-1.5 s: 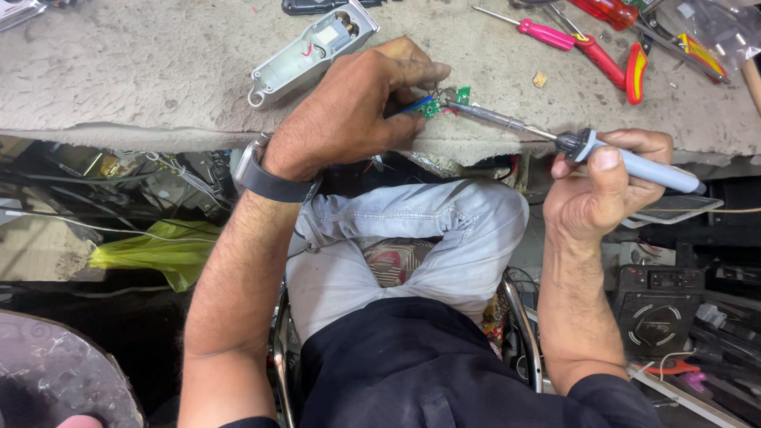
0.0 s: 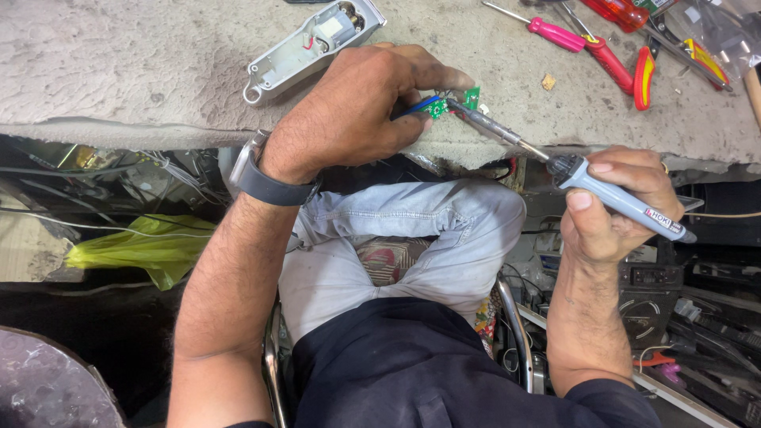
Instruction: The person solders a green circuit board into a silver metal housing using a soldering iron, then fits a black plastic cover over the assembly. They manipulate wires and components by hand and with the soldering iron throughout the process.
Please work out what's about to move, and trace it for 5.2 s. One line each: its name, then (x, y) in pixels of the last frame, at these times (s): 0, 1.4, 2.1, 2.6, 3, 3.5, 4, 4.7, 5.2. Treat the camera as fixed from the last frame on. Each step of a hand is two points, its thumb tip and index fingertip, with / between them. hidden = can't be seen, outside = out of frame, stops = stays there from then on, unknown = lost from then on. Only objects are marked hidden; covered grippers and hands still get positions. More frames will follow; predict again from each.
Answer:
grey-blue soldering iron: (571, 171) (607, 198) (539, 76) (551, 58) (549, 71) (579, 109) (627, 126) (611, 126) (617, 128)
green circuit board assembly: (436, 108) (432, 98) (431, 97) (436, 96) (433, 93) (433, 102) stops
left hand: (414, 120)/(465, 79) (426, 112)/outside (406, 105)/(434, 73) (454, 147)/(441, 109) (447, 142)/(437, 104) (428, 132)/(420, 132) (426, 133)/(428, 129) (425, 140)/(428, 130) (424, 143)/(426, 136)
right hand: (579, 195)/(603, 172) (620, 226)/(645, 203) (475, 132)/(539, 89) (471, 127)/(557, 82) (467, 136)/(553, 86) (516, 165)/(592, 119) (682, 139)/(663, 130) (655, 134)/(639, 114) (665, 151)/(660, 132)

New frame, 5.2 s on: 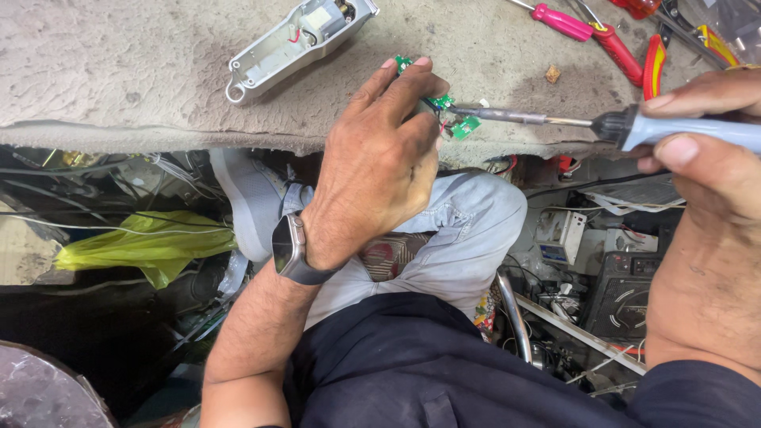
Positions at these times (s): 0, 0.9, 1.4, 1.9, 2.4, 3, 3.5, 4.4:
grey-blue soldering iron: (627, 128) (714, 211) (739, 235) hidden hidden hidden hidden hidden
green circuit board assembly: (438, 102) (404, 103) (404, 103) (227, 28) (211, 12) (286, 51) (273, 40) (292, 41)
silver metal trimmer housing: (300, 45) (300, 45) (300, 45) (300, 45) (276, 39) (300, 52) (291, 49) (295, 41)
left hand: (427, 144)/(429, 137) (391, 35)/(401, 17) (379, 103)/(408, 87) (229, 66)/(198, 14) (230, 48)/(188, 12) (277, 76)/(251, 39) (268, 71)/(238, 32) (302, 83)/(262, 34)

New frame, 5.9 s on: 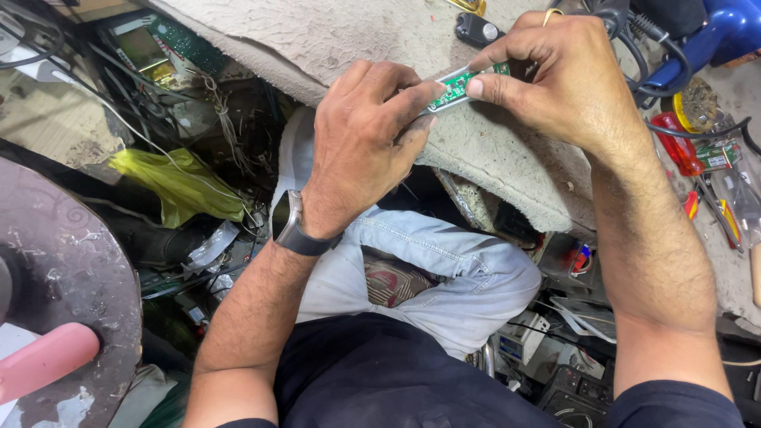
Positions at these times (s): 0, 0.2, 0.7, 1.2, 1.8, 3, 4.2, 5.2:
green circuit board assembly: (452, 90) (452, 92) (468, 122) (463, 124) (466, 119) (497, 132) (491, 130) (487, 110)
silver metal trimmer housing: (454, 92) (455, 94) (470, 107) (470, 104) (471, 106) (491, 114) (498, 117) (485, 98)
left hand: (429, 123)/(439, 89) (427, 126)/(436, 89) (458, 180)/(449, 124) (464, 151)/(440, 89) (466, 183)/(462, 132) (490, 188)/(482, 143) (471, 135)/(472, 122) (475, 136)/(470, 122)
right hand: (468, 88)/(476, 64) (469, 93)/(475, 69) (491, 111)/(494, 60) (493, 103)/(494, 73) (482, 114)/(487, 76) (500, 123)/(520, 74) (489, 156)/(502, 135) (483, 130)/(490, 133)

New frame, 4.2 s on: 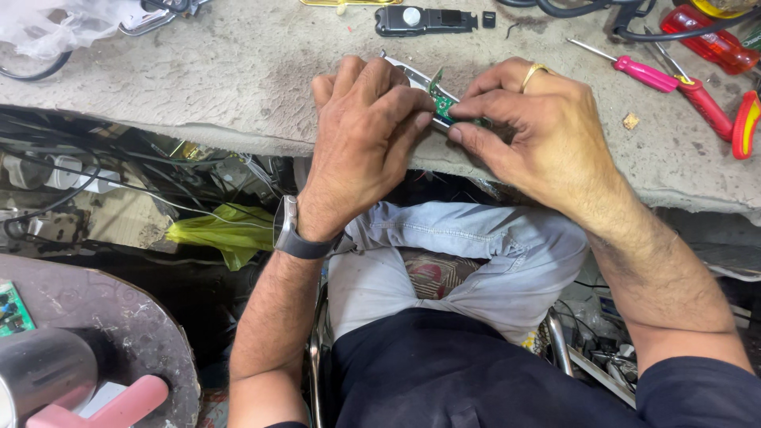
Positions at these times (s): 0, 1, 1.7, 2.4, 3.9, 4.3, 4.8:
green circuit board assembly: (446, 107) (435, 88) (434, 92) (434, 83) (431, 86) (427, 100) (459, 108)
silver metal trimmer housing: (433, 97) (414, 83) (413, 78) (417, 80) (412, 84) (414, 80) (432, 100)
left hand: (428, 118)/(423, 105) (432, 119)/(420, 107) (419, 118)/(410, 105) (414, 113)/(402, 101) (401, 123)/(409, 100) (405, 117)/(398, 100) (418, 113)/(410, 100)
right hand: (454, 133)/(459, 108) (438, 109)/(450, 108) (431, 110)/(443, 109) (443, 107)/(438, 100) (435, 117)/(426, 97) (433, 119)/(433, 97) (443, 128)/(450, 84)

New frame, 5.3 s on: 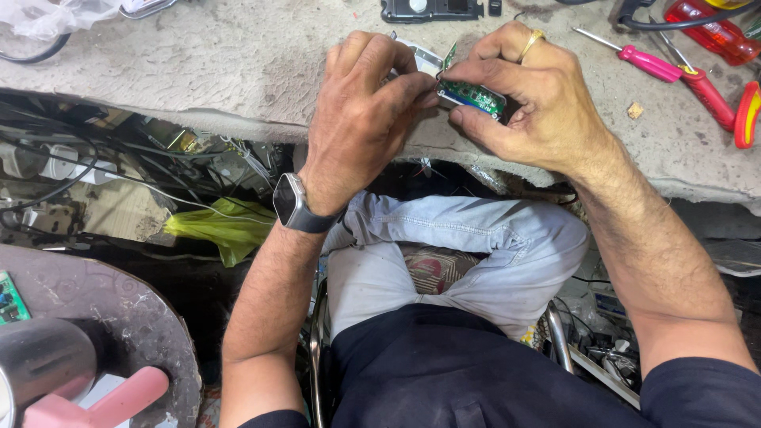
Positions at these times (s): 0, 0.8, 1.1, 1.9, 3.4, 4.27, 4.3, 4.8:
green circuit board assembly: (471, 95) (465, 99) (456, 91) (447, 73) (477, 87) stops
left hand: (436, 104)/(428, 84) (429, 108)/(432, 84) (423, 109)/(432, 85) (429, 106)/(432, 82) (422, 107)/(434, 84) (426, 100)/(433, 80) (426, 100)/(433, 80) (420, 102)/(435, 76)
right hand: (458, 118)/(457, 82) (456, 116)/(452, 85) (456, 117)/(453, 80) (453, 115)/(446, 80) (515, 156)/(554, 126) (674, 303)/(668, 312) (675, 301)/(670, 309) (630, 145)/(672, 118)

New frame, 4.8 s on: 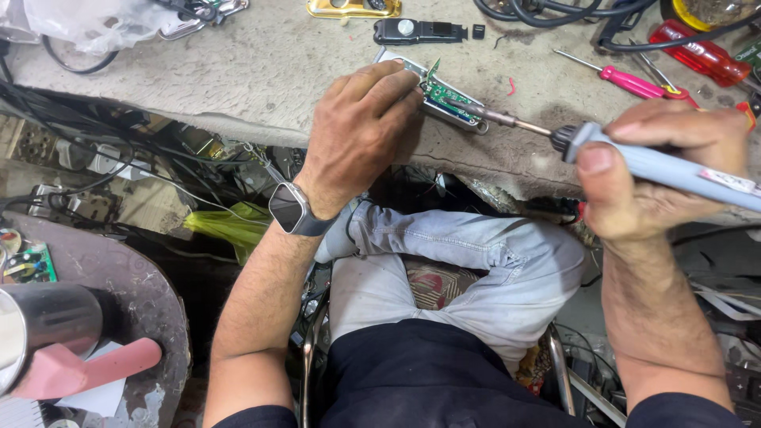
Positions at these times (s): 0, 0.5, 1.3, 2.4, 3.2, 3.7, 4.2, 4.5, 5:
grey-blue soldering iron: (589, 145) (556, 127) (552, 136) (620, 147) (552, 126) (535, 142) (553, 140) (689, 148) (751, 179)
left hand: (407, 116)/(419, 92) (413, 115)/(422, 91) (423, 109)/(422, 89) (410, 118)/(421, 91) stops
right hand: (600, 159)/(646, 134) (555, 136)/(606, 111) (549, 142)/(598, 120) (648, 151)/(679, 129) (549, 140)/(597, 111) (544, 149)/(580, 131) (569, 147)/(600, 136) (724, 176)/(725, 163) outside/(748, 184)

